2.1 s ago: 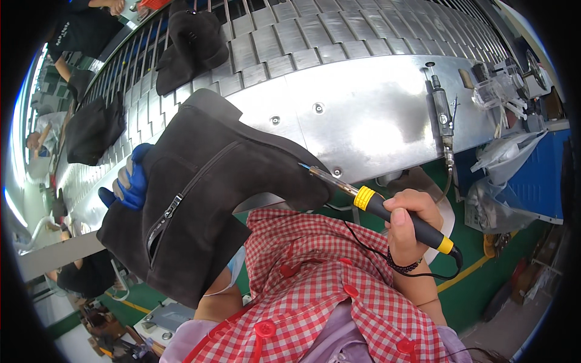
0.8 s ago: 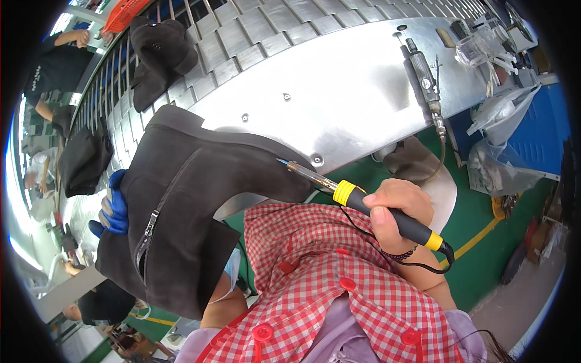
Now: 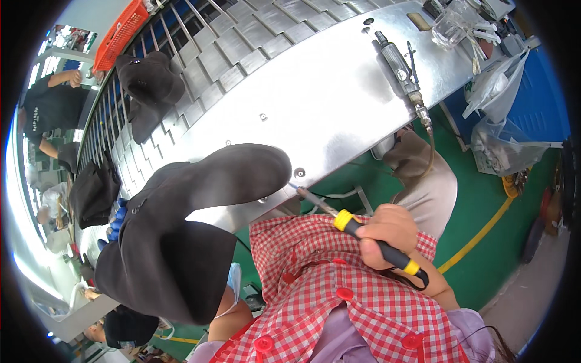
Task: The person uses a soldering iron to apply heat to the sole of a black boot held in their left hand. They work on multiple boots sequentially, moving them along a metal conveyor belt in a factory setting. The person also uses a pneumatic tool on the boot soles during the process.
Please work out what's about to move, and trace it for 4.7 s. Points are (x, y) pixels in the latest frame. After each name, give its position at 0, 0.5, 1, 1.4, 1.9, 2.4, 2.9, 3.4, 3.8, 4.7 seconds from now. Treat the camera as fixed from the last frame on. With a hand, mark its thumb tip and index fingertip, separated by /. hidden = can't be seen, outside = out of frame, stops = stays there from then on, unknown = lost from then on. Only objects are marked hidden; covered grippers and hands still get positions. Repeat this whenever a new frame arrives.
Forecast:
black suede boot: (172, 209) (211, 206) (94, 164) (180, 170) (193, 191) (192, 213) (191, 216) (192, 216) (192, 215) (222, 183)
yellow and black soldering iron: (356, 229) (401, 209) (430, 229) (429, 224) (407, 207) (358, 198) (339, 181) (336, 176) (329, 212) (400, 201)
left hand: (152, 244)/(153, 226) (180, 267)/(183, 248) (78, 211)/(62, 187) (146, 208)/(137, 188) (165, 226)/(149, 210) (142, 233)/(145, 208) (143, 238)/(146, 214) (143, 238)/(145, 214) (143, 239)/(145, 214) (178, 228)/(193, 192)
right hand: (360, 238)/(362, 229) (414, 218)/(412, 210) (442, 236)/(439, 226) (443, 233)/(438, 220) (426, 216)/(420, 203) (365, 204)/(365, 197) (343, 185)/(343, 177) (338, 180)/(339, 173) (329, 218)/(329, 212) (395, 215)/(402, 194)

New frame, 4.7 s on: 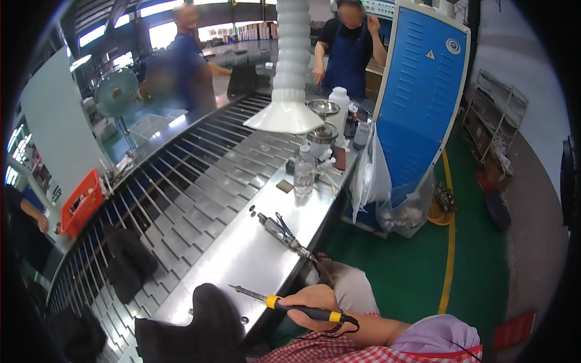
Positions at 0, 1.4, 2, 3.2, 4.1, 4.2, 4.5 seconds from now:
black suede boot: (195, 338) (207, 331) (204, 332) (198, 339) (199, 332) (195, 333) (188, 330)
yellow and black soldering iron: (286, 305) (246, 277) (235, 277) (286, 289) (262, 254) (261, 250) (268, 248)
left hand: outside/(175, 346) outside/(183, 355) outside/(182, 356) outside/(187, 345) (213, 360)/(192, 351) outside/(183, 345) (162, 360)/(167, 334)
right hand: (289, 312)/(283, 301) (247, 279)/(245, 273) (235, 278)/(234, 273) (287, 307)/(283, 295) (266, 268)/(261, 264) (262, 265)/(259, 258) (266, 262)/(263, 257)

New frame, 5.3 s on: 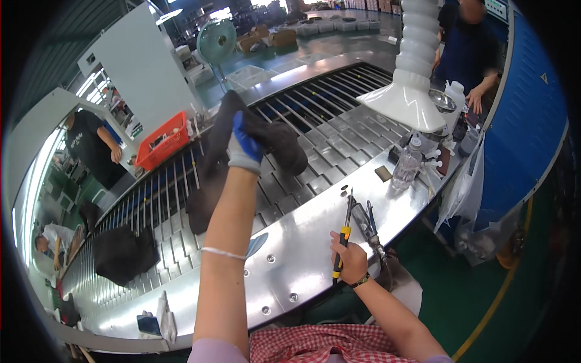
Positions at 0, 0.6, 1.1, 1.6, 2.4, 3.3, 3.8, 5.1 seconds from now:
black suede boot: (254, 136) (302, 148) stops
black suede boot: (203, 204) (218, 193) (207, 200) (184, 177) (166, 264) (232, 312) (204, 277) (200, 327)
left hand: (238, 116)/(246, 105) (216, 201)/(234, 204) (201, 185)/(207, 172) (157, 140)/(165, 133) (143, 280)/(139, 269) (232, 350)/(229, 331) (180, 301)/(172, 287) (169, 339)/(159, 325)
right hand: (336, 253)/(334, 244) (339, 253)/(334, 246) (348, 246)/(342, 241) (341, 250)/(336, 242) (342, 249)/(337, 242) (340, 252)/(333, 243) (341, 253)/(333, 244) (326, 263)/(329, 253)

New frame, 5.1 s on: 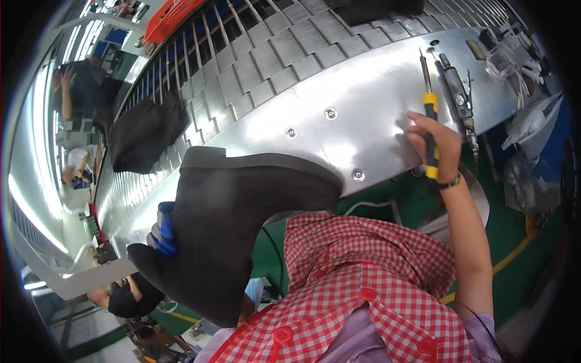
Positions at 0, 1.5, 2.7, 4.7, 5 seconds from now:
black suede boot: (227, 218) (221, 220) (214, 224) (201, 216) (199, 218)
yellow and black soldering iron: (430, 113) (397, 216) (396, 230) (359, 206) (345, 245)
left hand: (187, 246)/(175, 227) (185, 238)/(173, 219) (187, 235)/(175, 215) (173, 237)/(164, 218) (171, 239)/(163, 220)
right hand: (410, 134)/(418, 120) (408, 220)/(401, 209) (403, 235)/(400, 224) (362, 214)/(363, 201) (348, 253)/(348, 241)

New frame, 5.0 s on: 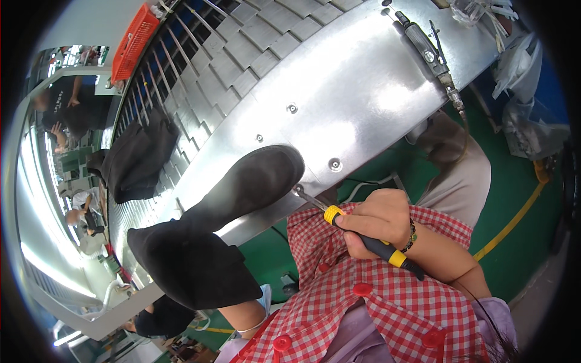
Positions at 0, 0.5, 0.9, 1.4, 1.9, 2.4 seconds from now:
black suede boot: (209, 227) (184, 247) (194, 190) (215, 212) (238, 209) (251, 206)
yellow and black soldering iron: (345, 223) (415, 228) (447, 242) (455, 210) (438, 173) (381, 126)
left hand: (188, 253)/(177, 238) (163, 275)/(147, 257) (162, 245)/(155, 227) (173, 255)/(173, 228) (223, 267)/(193, 252) (213, 277)/(214, 244)
right hand: (350, 230)/(346, 219) (427, 241)/(422, 224) (473, 264)/(469, 224) (488, 237)/(474, 198) (464, 195)/(450, 166) (362, 163)/(368, 145)

